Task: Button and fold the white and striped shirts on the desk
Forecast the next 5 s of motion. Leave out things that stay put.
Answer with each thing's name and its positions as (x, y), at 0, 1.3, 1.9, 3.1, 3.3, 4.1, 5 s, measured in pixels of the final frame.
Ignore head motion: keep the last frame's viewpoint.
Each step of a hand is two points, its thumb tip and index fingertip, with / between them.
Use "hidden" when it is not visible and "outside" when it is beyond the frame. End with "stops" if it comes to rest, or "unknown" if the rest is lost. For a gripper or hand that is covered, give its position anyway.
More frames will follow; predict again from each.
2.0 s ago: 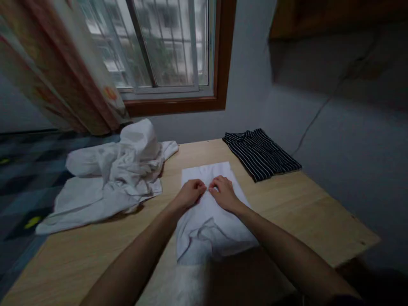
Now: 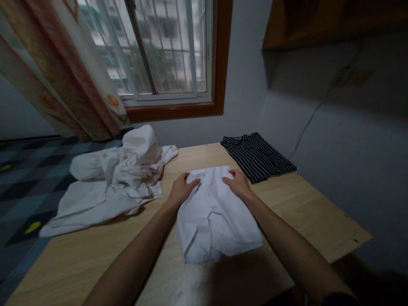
white shirt: (215, 212) (203, 204) (198, 211) (127, 164) (126, 163) (125, 160) (125, 160)
black striped shirt: (258, 156) (258, 156) (258, 156) (258, 155) (258, 154) (220, 245) (213, 236)
left hand: (195, 181)/(191, 175) (190, 192)/(189, 198) (123, 178)/(128, 188) (136, 165)/(129, 158) (133, 171)/(126, 158) (204, 216)/(205, 197) (194, 190)/(197, 188)

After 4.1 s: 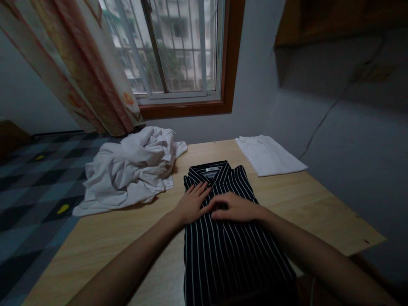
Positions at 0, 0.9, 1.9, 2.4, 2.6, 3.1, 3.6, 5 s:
black striped shirt: (226, 234) (220, 226) (219, 226) (219, 225) (218, 225) (219, 216) (217, 211) (216, 210)
left hand: (212, 208)/(212, 190) (202, 183)/(205, 182) (209, 181)/(209, 180) (208, 181)/(209, 180) (203, 177)/(202, 176) (213, 187)/(212, 190) (211, 184)/(208, 185) (213, 184)/(211, 184)
right hand: (212, 214)/(207, 210) (211, 180)/(211, 181) (213, 180)/(212, 181) (210, 179)/(209, 182) (217, 172)/(216, 174) (217, 172)/(218, 171) (212, 184)/(211, 185) (217, 178)/(216, 184)

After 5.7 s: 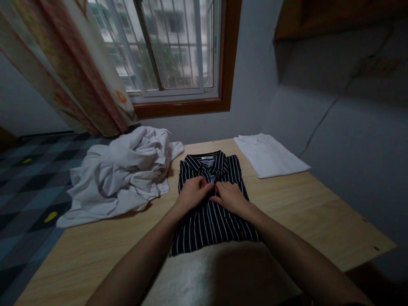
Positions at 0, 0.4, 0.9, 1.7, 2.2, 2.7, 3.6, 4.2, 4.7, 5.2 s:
black striped shirt: (212, 207) (213, 203) (211, 202) (211, 203) (211, 202) (212, 200) (216, 183) (215, 179) stops
left hand: (210, 185)/(206, 189) (211, 189)/(210, 189) (210, 186)/(211, 185) (212, 186)/(210, 186) (211, 191)/(209, 191) (214, 188)/(215, 191) (216, 203)/(214, 202) (213, 192)/(211, 192) (215, 193)/(211, 193) (215, 193)/(214, 190)
right hand: (212, 199)/(216, 193) (218, 192)/(217, 189) (217, 190)/(216, 191) (213, 195)/(214, 196) (215, 191)/(214, 193) (216, 189)/(215, 193) (228, 173)/(229, 176) (218, 191)/(216, 193) stops

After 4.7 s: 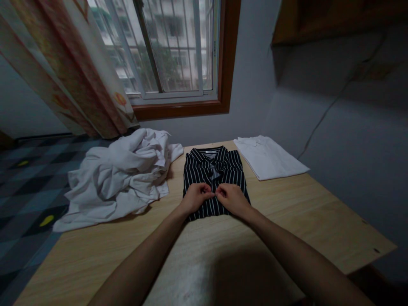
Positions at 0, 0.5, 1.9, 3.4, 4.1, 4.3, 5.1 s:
black striped shirt: (214, 182) (215, 181) (216, 191) (216, 193) (217, 193) (217, 193) (216, 184)
left hand: (215, 195)/(211, 195) (216, 196)/(214, 193) (194, 182)/(194, 182) (215, 188)/(215, 191) (215, 187)/(216, 190) (215, 190)/(216, 188) (211, 208)/(210, 199)
right hand: (218, 193)/(216, 197) (215, 192)/(215, 198) (237, 179)/(233, 175) (216, 191)/(217, 192) (218, 188)/(217, 190) (217, 188)/(215, 191) (231, 199)/(224, 194)

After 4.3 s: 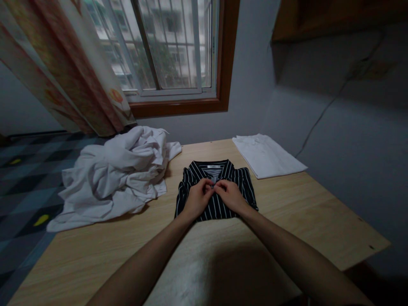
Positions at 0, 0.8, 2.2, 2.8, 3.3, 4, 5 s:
black striped shirt: (215, 191) (214, 183) (215, 182) (216, 177) (217, 177) (217, 174) (226, 195)
left hand: (213, 189)/(214, 186) (209, 207)/(208, 197) (210, 190)/(211, 193) (211, 188)/(211, 190) (213, 189)/(214, 192) (202, 182)/(199, 175) (189, 163)/(193, 163)
right hand: (215, 187)/(213, 190) (229, 197)/(222, 192) (216, 191)/(218, 192) (216, 187)/(216, 189) (217, 187)/(216, 190) (222, 191)/(225, 177) (248, 151)/(243, 155)

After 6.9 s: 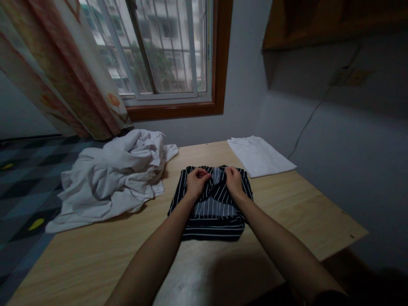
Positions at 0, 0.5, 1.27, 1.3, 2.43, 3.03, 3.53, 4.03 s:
black striped shirt: (212, 203) (212, 212) (208, 187) (208, 188) hidden hidden (119, 169) (117, 168)
white shirt: (259, 156) (259, 156) (259, 156) (259, 156) (259, 156) (259, 156) (262, 155) (236, 199)
left hand: (209, 174)/(206, 174) (197, 180)/(195, 177) (124, 160)/(127, 160) (130, 160)/(131, 159) unknown
right hand: (227, 168)/(225, 172) (231, 179)/(231, 177) unknown

